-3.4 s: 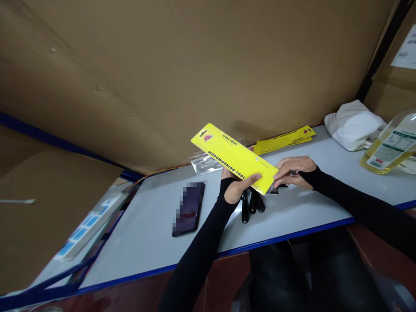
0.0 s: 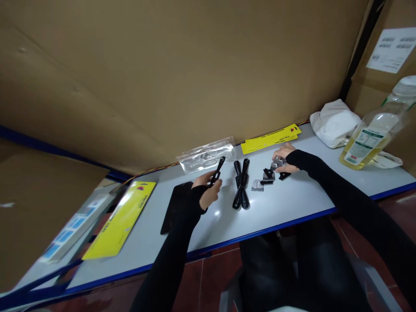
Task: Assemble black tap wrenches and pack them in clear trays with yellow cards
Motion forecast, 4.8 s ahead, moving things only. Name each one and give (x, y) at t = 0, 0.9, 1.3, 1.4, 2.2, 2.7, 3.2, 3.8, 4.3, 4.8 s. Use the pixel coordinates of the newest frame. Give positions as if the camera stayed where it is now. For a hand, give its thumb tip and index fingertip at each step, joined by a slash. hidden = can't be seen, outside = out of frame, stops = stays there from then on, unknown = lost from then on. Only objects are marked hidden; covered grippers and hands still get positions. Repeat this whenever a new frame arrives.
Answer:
black two-handled wrench body: hidden (246, 168) (254, 169) (254, 168) (245, 164) (243, 168) (241, 167) (241, 169) (244, 171) (255, 179)
small flat metal blade: (276, 164) (278, 155) (276, 158) (274, 157) (253, 164) (254, 167) (253, 167) (253, 167) (256, 168) hidden
right hand: (276, 171)/(274, 161) (275, 158)/(278, 153) (273, 158)/(276, 156) (270, 155)/(275, 154) (252, 162)/(261, 164) (255, 170)/(257, 165) (255, 172)/(256, 166) (270, 172)/(264, 168) (266, 158)/(266, 158) (260, 165)/(260, 167)

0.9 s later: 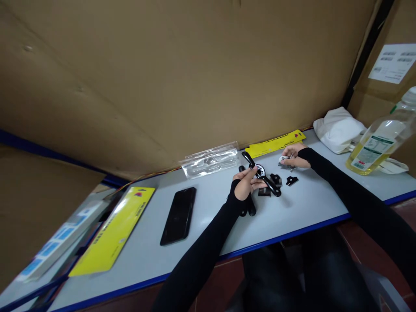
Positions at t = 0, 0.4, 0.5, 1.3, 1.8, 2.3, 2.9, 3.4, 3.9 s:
black two-handled wrench body: (261, 173) (269, 175) (269, 174) (261, 170) (260, 173) (259, 173) (258, 174) (261, 176) (271, 185)
small flat metal blade: (283, 160) (281, 163) (280, 162) (261, 169) (262, 172) (261, 172) (261, 172) (264, 174) hidden
left hand: (262, 167)/(259, 171) (269, 172)/(265, 176) (269, 171)/(265, 175) (268, 169)/(264, 171) (263, 167)/(261, 171) (265, 167)/(260, 173) (262, 167)/(258, 172) (265, 169)/(263, 174) (274, 175)/(272, 182)
right hand: (280, 164)/(283, 159) (278, 164)/(281, 162) (276, 160)/(281, 159) (260, 168)/(268, 170) (263, 176)/(264, 170) (263, 178)/(263, 172) (276, 177)/(269, 174) (273, 163)/(273, 163) (267, 171)/(267, 173)

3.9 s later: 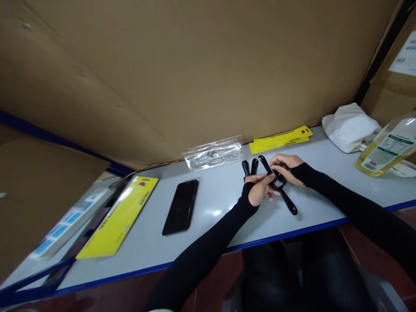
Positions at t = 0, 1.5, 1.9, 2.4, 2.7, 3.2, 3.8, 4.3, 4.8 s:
black two-handled wrench body: (276, 183) (270, 176) stops
left hand: (279, 172)/(276, 180) (275, 169)/(272, 174) (276, 169)/(272, 171) (274, 168)/(271, 172) (273, 169)/(269, 169) stops
right hand: (272, 167)/(271, 169) (270, 172)/(267, 168) (270, 172)/(271, 168) (269, 170)/(270, 167) (269, 170)/(270, 167) (270, 169)/(273, 167) (269, 171)/(273, 168) (275, 164)/(277, 163) (300, 160)/(293, 156)

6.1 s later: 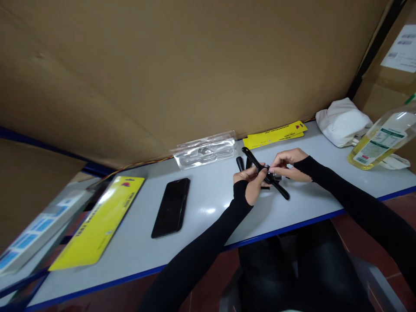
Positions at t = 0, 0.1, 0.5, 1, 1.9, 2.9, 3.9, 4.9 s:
right hand: (269, 172)/(274, 173) (269, 171)/(274, 173) (267, 170)/(279, 175) (268, 173)/(270, 169) (275, 175)/(262, 162) (275, 179)/(272, 174) (272, 180)/(278, 176) (272, 176)/(267, 172)

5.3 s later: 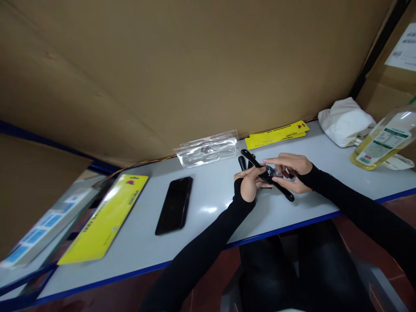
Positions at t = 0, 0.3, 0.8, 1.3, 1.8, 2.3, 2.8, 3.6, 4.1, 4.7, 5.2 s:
black two-handled wrench body: (267, 175) (266, 174) (267, 174) (268, 175) (267, 175) (270, 176) (274, 178) (270, 173) (273, 167) (277, 169) (275, 169)
small silver screw: (270, 172) (268, 170) (268, 171) (269, 172) (268, 171) (273, 173) (278, 174) hidden hidden hidden hidden
left hand: (265, 168)/(265, 166) (263, 167)/(264, 165) (264, 167)/(264, 166) (264, 168)/(265, 166) (264, 167)/(264, 165) (268, 169)/(269, 167) (277, 170)/(275, 172) (271, 164)/(270, 168) (255, 149)/(258, 160) (222, 157)/(210, 140) (212, 151)/(210, 140)
right hand: (276, 177)/(271, 175) (274, 178)/(273, 174) (275, 177)/(264, 167) (275, 176)/(271, 172) (270, 177)/(273, 179) (270, 176)/(270, 165) (278, 184)/(270, 175) (269, 172)/(271, 162) (271, 162)/(265, 164) stops

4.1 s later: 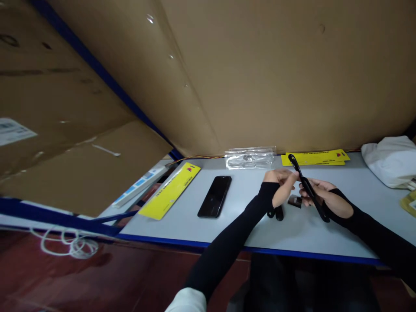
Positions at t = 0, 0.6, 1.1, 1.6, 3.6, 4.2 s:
black two-handled wrench body: (308, 187) (311, 190) (309, 190) (316, 174) (289, 206) (281, 206)
clear plastic tray: (250, 159) (250, 158) (251, 162) (279, 165) (285, 214) (280, 207)
yellow backing card: (317, 156) (317, 156) (317, 156) (317, 156) (355, 141) (346, 153)
left hand: (295, 167)/(294, 178) (257, 167)/(252, 151) (252, 160)/(253, 151) (283, 162)/(273, 161) (301, 212)/(306, 195) (294, 212)/(302, 197)
right hand: (308, 182)/(300, 183) (306, 182)/(297, 183) (305, 181)/(299, 183) (310, 174)/(310, 164) (385, 124)/(383, 133) (377, 128)/(380, 127)

